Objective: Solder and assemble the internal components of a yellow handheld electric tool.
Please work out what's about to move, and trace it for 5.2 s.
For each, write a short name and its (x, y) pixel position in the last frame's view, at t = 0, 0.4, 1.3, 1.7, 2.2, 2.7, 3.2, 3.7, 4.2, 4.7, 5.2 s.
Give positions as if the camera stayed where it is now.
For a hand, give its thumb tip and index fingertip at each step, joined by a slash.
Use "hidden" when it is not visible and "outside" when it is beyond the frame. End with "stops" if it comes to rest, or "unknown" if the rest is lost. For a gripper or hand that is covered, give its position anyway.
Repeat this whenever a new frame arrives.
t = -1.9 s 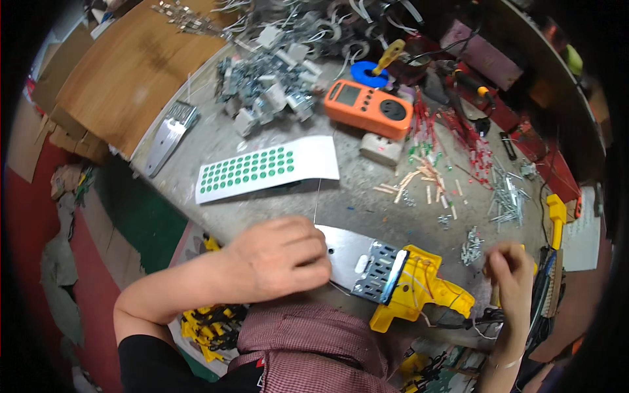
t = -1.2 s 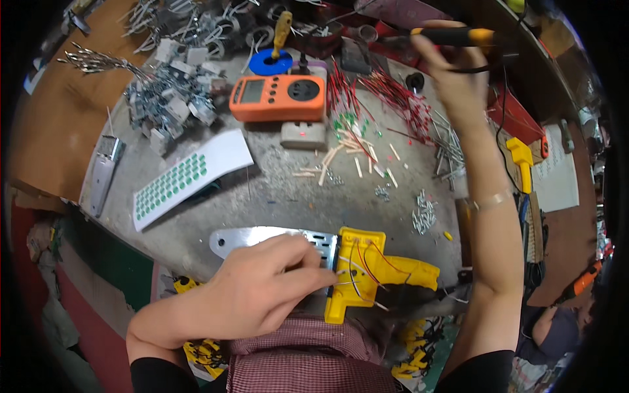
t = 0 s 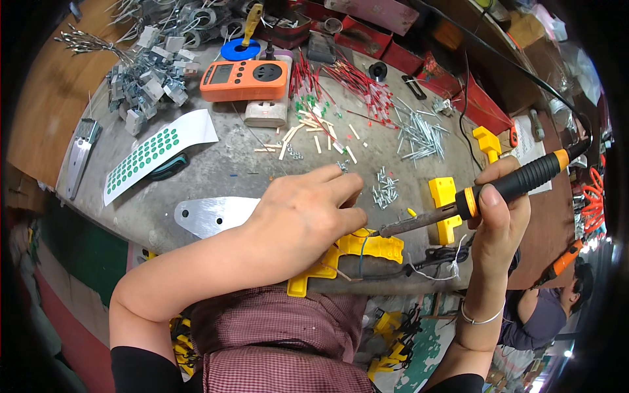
black and orange soldering iron: (474, 200) (474, 200) (477, 214) (454, 213) (453, 215) (460, 217) (442, 230) (436, 227) (442, 230) (446, 111) (340, 35)
yellow tool housing with metal heating plate: (319, 257) (319, 257) (319, 257) (319, 257) (319, 257) (319, 257) (319, 257) (319, 257) (319, 257) (310, 233) (306, 230)
thin solder wire: (255, 138) (250, 136) (241, 141) (240, 141) (239, 140) (232, 150) (232, 150) (231, 151) (177, 155) (178, 160) (178, 160)
left hand: (330, 228)/(360, 217) (327, 233)/(355, 220) (303, 238)/(320, 231) (306, 237)/(327, 233) (307, 242)/(333, 235) (292, 237)/(308, 229) (291, 254)/(313, 245) (296, 251)/(316, 245) (238, 190)/(239, 182) (304, 259)/(310, 246) (306, 253)/(320, 238)
right hand: (488, 181)/(480, 170) (489, 184)/(481, 172) (497, 196)/(484, 187) (471, 197)/(461, 189) (472, 199)/(463, 190) (481, 201)/(470, 193) (464, 216)/(451, 204) (457, 210)/(450, 200) (463, 214)/(453, 202) (450, 107)/(448, 101) (378, 90)/(365, 74)

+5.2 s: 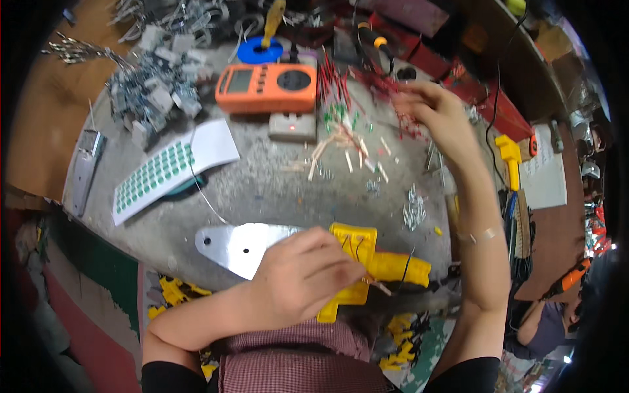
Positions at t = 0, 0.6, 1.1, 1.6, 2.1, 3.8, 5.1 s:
yellow tool housing with metal heating plate: (342, 261) (349, 274) (347, 269) (348, 270) (351, 271) (357, 272) (356, 270)
black power cord: (444, 293) (469, 286) (468, 286) (464, 286) (446, 287) stops
left hand: (340, 283)/(357, 271) (347, 279)/(358, 272) (351, 278)/(365, 272) (353, 285)/(367, 276) (354, 266)/(359, 259) (354, 250)/(355, 244) (357, 264)/(360, 254)
right hand: (414, 104)/(400, 85) (389, 294)/(397, 290) (386, 287)/(394, 292) (379, 284)/(387, 290) (391, 279)/(405, 263) (396, 242)/(397, 229) (392, 149)/(391, 145)

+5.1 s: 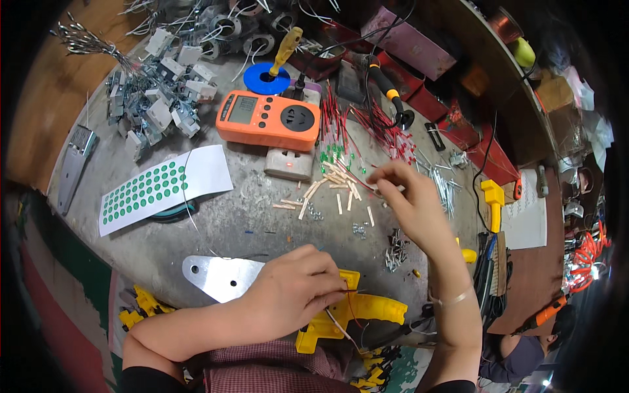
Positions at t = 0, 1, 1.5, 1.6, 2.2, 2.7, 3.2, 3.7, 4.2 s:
yellow tool housing with metal heating plate: (332, 305) (324, 302) (320, 292) (321, 293) (321, 296) (320, 296) (325, 298) (321, 301) (311, 296)
black power cord: (423, 319) hidden hidden hidden hidden hidden (453, 311) (423, 310) (420, 302)
red indicator lead wire: (360, 180) (341, 217) stops
small white insulating sleeve: hidden hidden hidden hidden (400, 300) (398, 299) (381, 298) (380, 274) (380, 274)
left hand: (333, 300)/(337, 290) (319, 303)/(329, 296) (367, 307)/(363, 297) (363, 306)/(360, 297) (358, 304)/(359, 297) (358, 305)/(362, 295) (359, 308)/(360, 299) (348, 327)/(371, 285) (324, 293)/(318, 286)
right hand: (377, 191)/(376, 186) (381, 308)/(383, 297) (394, 299)/(400, 296) (395, 296)/(401, 290) (396, 301)/(402, 291) (398, 300)/(401, 291) (384, 302)/(389, 291) (396, 323)/(410, 310) (412, 311)/(419, 302)

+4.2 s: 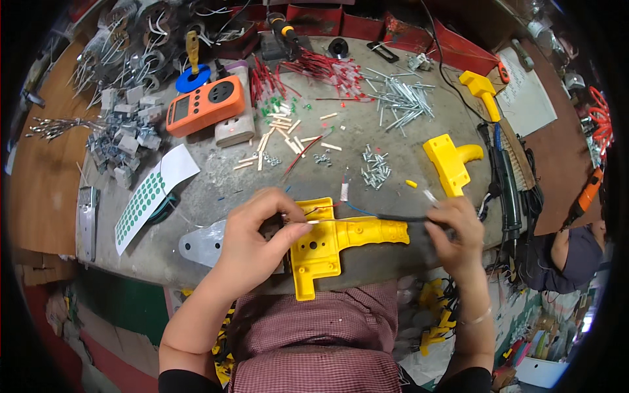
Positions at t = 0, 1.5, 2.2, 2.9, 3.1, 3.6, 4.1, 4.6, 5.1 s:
black power cord: (437, 218) (459, 209) stops
white and metal thermostat with probe: (417, 62) (411, 69) (427, 371) (395, 339) (390, 333) (380, 323) (361, 334) (371, 333) (387, 330)
left hand: (304, 230)/(295, 224) (296, 244)/(292, 230) (332, 341)/(337, 336) (302, 295)/(307, 289) (308, 295)/(314, 290) (336, 314)/(362, 296) (340, 333)/(348, 329) (327, 351)/(326, 348) (309, 363)/(309, 358)
right hand: (427, 229)/(429, 216) (410, 83)/(414, 80) (388, 358)/(358, 354) (335, 262)/(339, 247) (314, 237)/(318, 220) (365, 330)/(380, 312) (363, 357)/(374, 333) (343, 352)/(344, 342) (380, 365)/(356, 349)

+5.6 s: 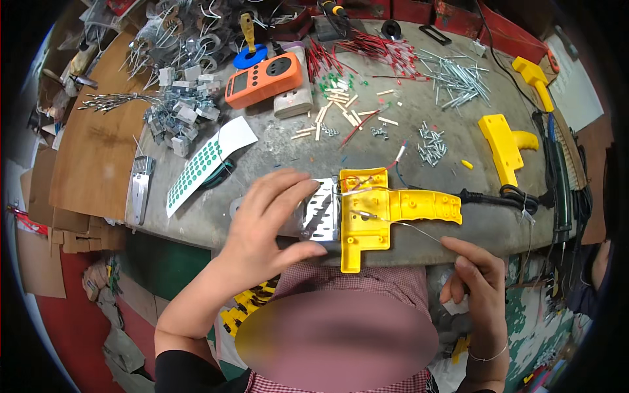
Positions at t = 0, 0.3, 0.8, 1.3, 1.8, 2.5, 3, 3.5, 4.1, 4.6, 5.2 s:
black and orange soldering iron: (333, 10) (333, 10) (333, 10) (333, 10) (333, 10) (333, 10) (333, 10) (333, 10) (333, 10) (333, 10) (350, 3)
yellow tool housing with metal heating plate: (352, 209) (351, 211) (352, 211) (352, 212) (350, 210) (349, 211) (356, 212) (361, 209) (364, 207) (361, 208) (343, 204)
white and metal thermostat with probe: (455, 304) (445, 291) (429, 288) (409, 271) hidden hidden (381, 279) (363, 227) (359, 219) (365, 228) (352, 220)
left hand: (317, 243)/(308, 189) (327, 253)/(316, 167) (332, 257)/(314, 165) (332, 259)/(317, 168) (333, 208)/(351, 154) (338, 289)/(348, 270) (359, 283)/(351, 268) (366, 269)/(356, 264) (366, 278)/(353, 275) (360, 274)/(354, 266) (268, 200)/(270, 179)
right hand: (460, 260)/(443, 244) (447, 247)/(427, 233) (432, 252)/(410, 239) (404, 236)/(380, 223) (394, 244)/(378, 225) (344, 306)/(355, 249) (391, 289)/(399, 265) (391, 242)/(363, 215) (385, 250)/(367, 222) (420, 194)/(417, 170) (352, 9)/outside

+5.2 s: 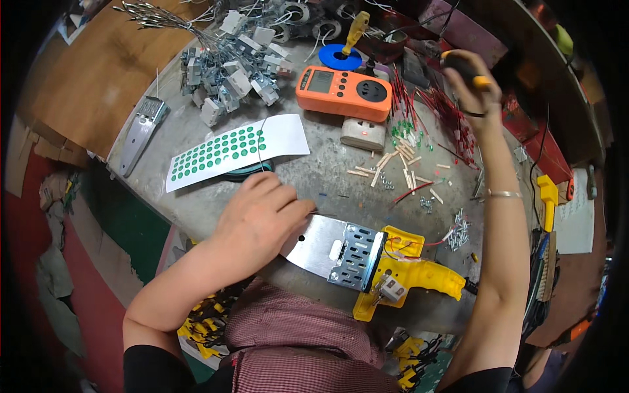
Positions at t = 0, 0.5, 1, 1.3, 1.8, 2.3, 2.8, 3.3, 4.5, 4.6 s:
black and orange soldering iron: (462, 69) (492, 280) (479, 269) (478, 269) (479, 266) (478, 265) (477, 265) (477, 267) (482, 278) (482, 281)
thin solder wire: (260, 152) (318, 178) (320, 167) (322, 164) (328, 161) (288, 167) (252, 173) stops
left hand: (294, 222)/(308, 203) (351, 274)/(361, 270) (367, 266)/(375, 261) (367, 267)/(376, 262) (370, 274)/(383, 266) (333, 229)/(340, 222) (395, 263)/(397, 254) (387, 268)/(392, 262) stops
right hand: (454, 71)/(457, 54) (523, 262)/(508, 266) (505, 250)/(490, 256) (508, 251)/(492, 256) (507, 250)/(491, 256) (504, 250)/(489, 257) (504, 249)/(490, 256) (505, 252)/(490, 257) (509, 265)/(496, 270) (510, 269)/(497, 273)

